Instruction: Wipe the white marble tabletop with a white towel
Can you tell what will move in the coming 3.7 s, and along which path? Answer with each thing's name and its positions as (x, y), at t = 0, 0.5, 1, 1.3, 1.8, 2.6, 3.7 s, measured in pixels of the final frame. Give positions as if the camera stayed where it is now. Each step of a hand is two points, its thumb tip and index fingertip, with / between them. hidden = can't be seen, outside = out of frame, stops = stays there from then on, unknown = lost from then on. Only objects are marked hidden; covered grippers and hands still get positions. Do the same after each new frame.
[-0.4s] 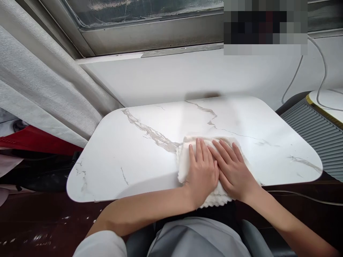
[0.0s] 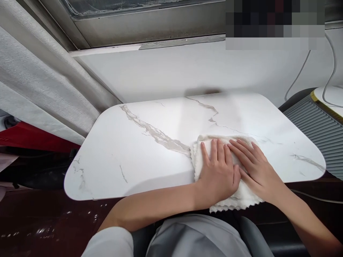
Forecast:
white towel: (229, 171) (225, 144) (216, 111) (216, 106) (219, 105) (246, 127) (293, 156)
left hand: (238, 167)/(229, 146) (231, 138)/(227, 125) (213, 104)/(210, 99) (214, 97)/(211, 94) (219, 95)/(215, 92) (250, 120)/(240, 110) (304, 151)/(290, 133)
right hand: (234, 166)/(228, 143) (232, 134)/(222, 120) (218, 103)/(212, 98) (219, 97)/(214, 93) (223, 95)/(219, 91) (252, 118)/(244, 110) (304, 147)/(289, 132)

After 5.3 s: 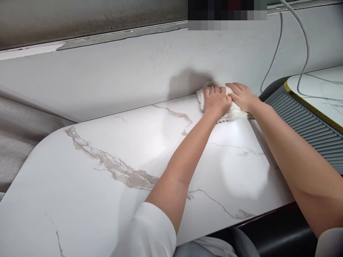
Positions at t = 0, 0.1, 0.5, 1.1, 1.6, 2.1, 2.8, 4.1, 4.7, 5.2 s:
white towel: (228, 104) (230, 105) (257, 134) (281, 169) (265, 188) (246, 183) (212, 117) (192, 112) (201, 139) (215, 190)
left hand: (225, 96)/(222, 90) (228, 99)/(225, 92) (259, 124)/(250, 112) (288, 165)/(273, 143) (269, 187)/(257, 159) (249, 182)/(239, 156) (209, 110)/(207, 101) (188, 102)/(188, 95) (200, 132)/(196, 118) (220, 185)/(212, 159)

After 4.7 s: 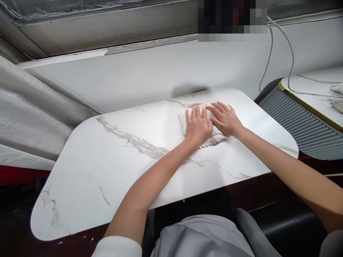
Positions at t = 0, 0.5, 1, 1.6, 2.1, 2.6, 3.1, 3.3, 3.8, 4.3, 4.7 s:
white towel: (208, 126) (221, 161) (202, 173) (190, 153) (180, 112) (177, 108) (171, 108) (168, 111) (171, 130) (166, 176) (154, 182)
left hand: (208, 119)/(203, 109) (224, 156)/(218, 138) (207, 170)/(201, 150) (192, 146)/(189, 132) (178, 107)/(178, 100) (175, 100)/(176, 95) (168, 102)/(170, 96) (165, 104)/(166, 98) (167, 124)/(167, 115) (164, 170)/(165, 154) (149, 175)/(150, 159)
right hand: (210, 117)/(206, 108) (225, 153)/(219, 137) (207, 167)/(202, 148) (194, 145)/(189, 131) (181, 105)/(178, 99) (178, 99)/(177, 93) (173, 100)/(172, 95) (169, 103)/(168, 97) (171, 123)/(170, 114) unknown

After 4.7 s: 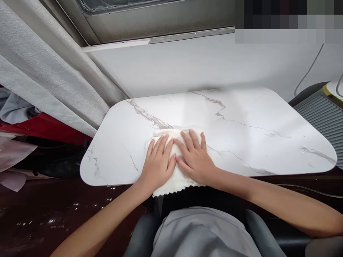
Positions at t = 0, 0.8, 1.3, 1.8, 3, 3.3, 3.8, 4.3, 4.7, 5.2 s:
white towel: (176, 161) (169, 118) (168, 108) (165, 103) (148, 136) (135, 156) (124, 160) (135, 124) (138, 112) (138, 107)
left hand: (173, 154)/(174, 141) (167, 112)/(170, 106) (166, 102)/(168, 97) (162, 96)/(165, 92) (144, 131)/(148, 122) (131, 152)/(135, 140) (119, 154)/(125, 142) (132, 118)/(132, 110) (136, 106)/(135, 101) (135, 101)/(135, 96)
right hand: (176, 157)/(174, 140) (170, 114)/(170, 106) (170, 102)/(167, 97) (166, 96)/(164, 92) (146, 138)/(148, 124) (131, 160)/(133, 141) (118, 164)/(121, 145) (133, 122)/(136, 113) (138, 109)/(142, 102) (138, 102)/(142, 96)

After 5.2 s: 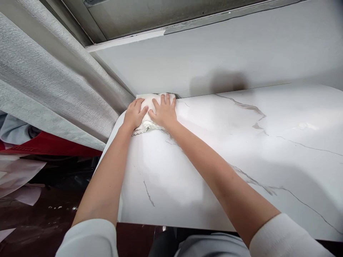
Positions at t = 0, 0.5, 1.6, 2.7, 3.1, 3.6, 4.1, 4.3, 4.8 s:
white towel: (150, 114) (148, 111) (136, 134) (122, 199) (122, 195) (139, 144) (150, 116) (153, 113) (158, 112)
left hand: (147, 107)/(146, 100) (145, 104)/(144, 98) (130, 127)/(130, 118) (109, 197)/(108, 174) (109, 190)/(111, 168) (136, 138)/(134, 127) (144, 108)/(144, 102) (147, 105)/(147, 99) (152, 103)/(155, 95)
right hand: (151, 109)/(154, 101) (148, 106)/(152, 98) (134, 133)/(135, 120) (112, 222)/(113, 189) (113, 214)/(113, 184) (140, 138)/(139, 128) (151, 110)/(150, 104) (154, 107)/(154, 100) (159, 106)/(159, 99)

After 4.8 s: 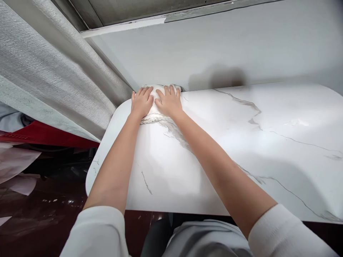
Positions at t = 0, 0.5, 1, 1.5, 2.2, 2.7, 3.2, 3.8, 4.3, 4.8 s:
white towel: (156, 105) (160, 132) (153, 183) (164, 147) (172, 105) (184, 101) (192, 112) (196, 150) (211, 188) (234, 189)
left hand: (150, 96)/(153, 88) (157, 125)/(156, 113) (151, 177)/(147, 155) (161, 140)/(159, 127) (170, 97)/(172, 90) (181, 93)/(183, 87) (189, 106)/(189, 96) (193, 145)/(191, 129) (213, 184)/(211, 158) (241, 184)/(237, 156)
right hand: (157, 99)/(158, 92) (161, 127)/(161, 115) (155, 177)/(151, 156) (166, 141)/(162, 128) (176, 98)/(174, 92) (188, 93)/(186, 87) (196, 107)/(193, 97) (199, 145)/(196, 128) (217, 184)/(209, 158) (243, 183)/(229, 156)

